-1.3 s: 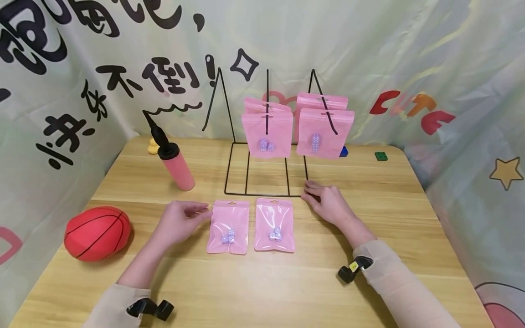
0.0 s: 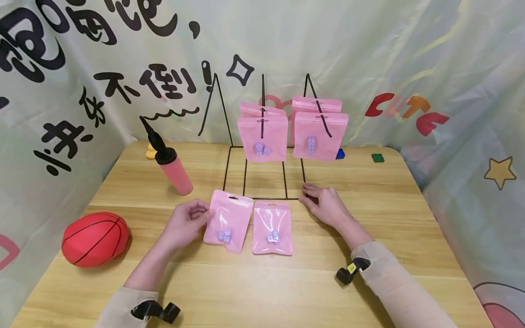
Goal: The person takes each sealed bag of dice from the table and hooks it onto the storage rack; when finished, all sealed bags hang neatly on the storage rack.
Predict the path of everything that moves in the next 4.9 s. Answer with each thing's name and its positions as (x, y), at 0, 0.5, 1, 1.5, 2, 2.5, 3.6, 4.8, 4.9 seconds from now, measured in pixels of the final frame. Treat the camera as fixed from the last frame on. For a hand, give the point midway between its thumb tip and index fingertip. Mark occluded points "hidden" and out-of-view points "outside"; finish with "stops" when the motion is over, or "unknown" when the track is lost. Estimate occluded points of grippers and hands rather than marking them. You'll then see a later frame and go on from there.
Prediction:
pink sealed bag of dice: (229, 221) (224, 199) (210, 175) (201, 157) (207, 148) (210, 136) (211, 126) stops
left hand: (216, 214) (208, 200) (193, 177) (185, 158) (193, 148) (196, 136) (197, 124) (186, 153) (190, 160)

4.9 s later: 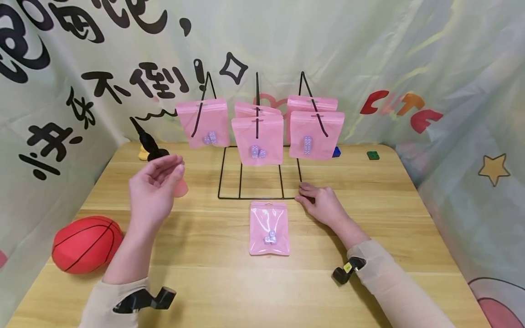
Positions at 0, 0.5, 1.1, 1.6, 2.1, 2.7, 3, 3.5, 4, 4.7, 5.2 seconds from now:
pink sealed bag of dice: (269, 229) (269, 229) (269, 229) (270, 229) (270, 223) (265, 207) (248, 200) (207, 177) (196, 161) (200, 150) (203, 141)
left hand: (184, 162) (228, 205) (252, 221) (260, 224) (260, 219) (252, 208) (233, 201) (191, 179) (181, 164) (186, 151) (191, 142)

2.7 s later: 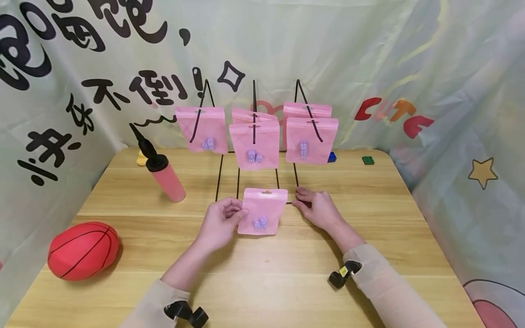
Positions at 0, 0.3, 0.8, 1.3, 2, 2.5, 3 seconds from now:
pink sealed bag of dice: (262, 211) (245, 204) (204, 181) (193, 165) (198, 154) (201, 146) (202, 144)
left hand: (250, 212) (231, 205) (190, 183) (180, 169) (185, 156) (189, 147) (190, 144)

